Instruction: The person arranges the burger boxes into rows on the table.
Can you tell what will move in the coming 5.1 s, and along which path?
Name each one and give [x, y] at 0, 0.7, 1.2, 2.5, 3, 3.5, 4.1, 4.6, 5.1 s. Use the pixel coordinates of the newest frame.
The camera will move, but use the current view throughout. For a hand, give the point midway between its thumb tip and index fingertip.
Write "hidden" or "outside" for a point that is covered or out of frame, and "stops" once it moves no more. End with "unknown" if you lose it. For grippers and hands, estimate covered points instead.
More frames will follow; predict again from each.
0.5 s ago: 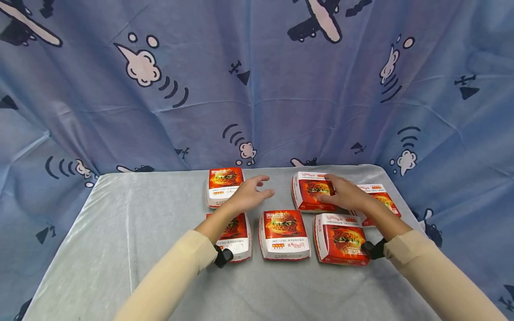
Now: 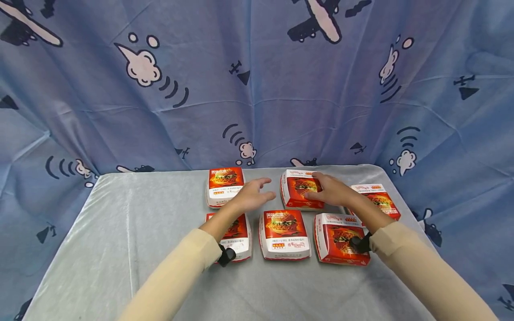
red and white burger box: [303, 189] [289, 186] [285, 186] [286, 186] [281, 185] stops
left hand: [283, 186] [285, 190] [285, 192] [285, 187] [289, 195] [289, 196] [287, 192] stops
right hand: [315, 184] [300, 182] [297, 182] [303, 180] [302, 186] [302, 175] [303, 185] [302, 169] [300, 175]

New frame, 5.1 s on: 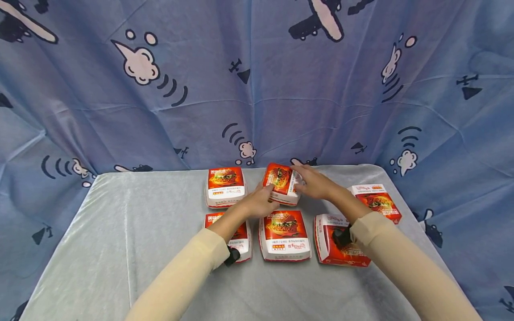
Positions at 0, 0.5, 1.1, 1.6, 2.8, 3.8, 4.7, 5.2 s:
left hand: [285, 192] [284, 189] [283, 191] [282, 191] [279, 191] [321, 209] [352, 240] [357, 250]
right hand: [300, 175] [298, 180] [301, 173] [301, 178] [301, 180] [340, 204] [346, 214] [346, 214]

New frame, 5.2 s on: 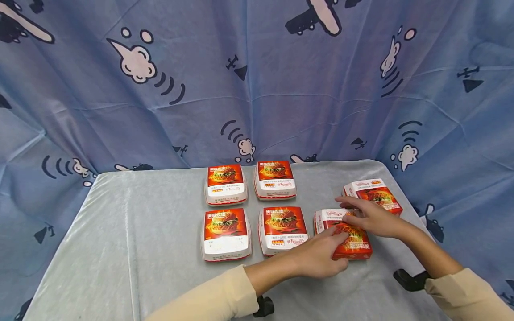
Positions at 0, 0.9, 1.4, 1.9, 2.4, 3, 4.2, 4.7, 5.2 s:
left hand: [357, 246] [354, 245] [351, 243] [350, 242] [342, 248] [346, 240] [339, 242] stops

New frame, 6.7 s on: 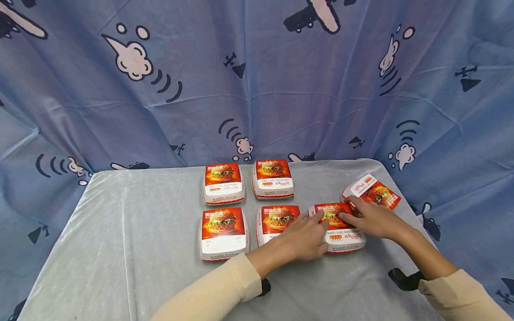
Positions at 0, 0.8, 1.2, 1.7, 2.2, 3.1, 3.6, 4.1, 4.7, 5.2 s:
red and white burger box: [372, 195] [370, 197] [369, 197] [364, 191] [351, 184] [333, 182] [328, 181] [326, 182] [324, 181] [321, 181]
left hand: [336, 232] [330, 206] [318, 191] [318, 189] [319, 187] [322, 187] [325, 188] stops
right hand: [348, 208] [376, 183] [388, 190] [380, 183] [366, 177] [345, 174] [339, 175] [337, 175] [337, 183] [336, 178]

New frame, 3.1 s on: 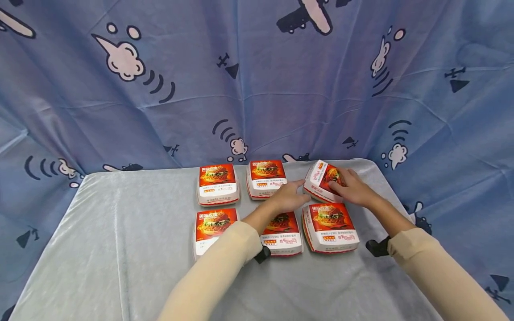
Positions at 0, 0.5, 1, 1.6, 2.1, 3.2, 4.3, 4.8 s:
red and white burger box: [327, 182] [322, 181] [320, 182] [318, 181] stops
right hand: [339, 174] [333, 175] [331, 175] [331, 183] [330, 178] [332, 174] stops

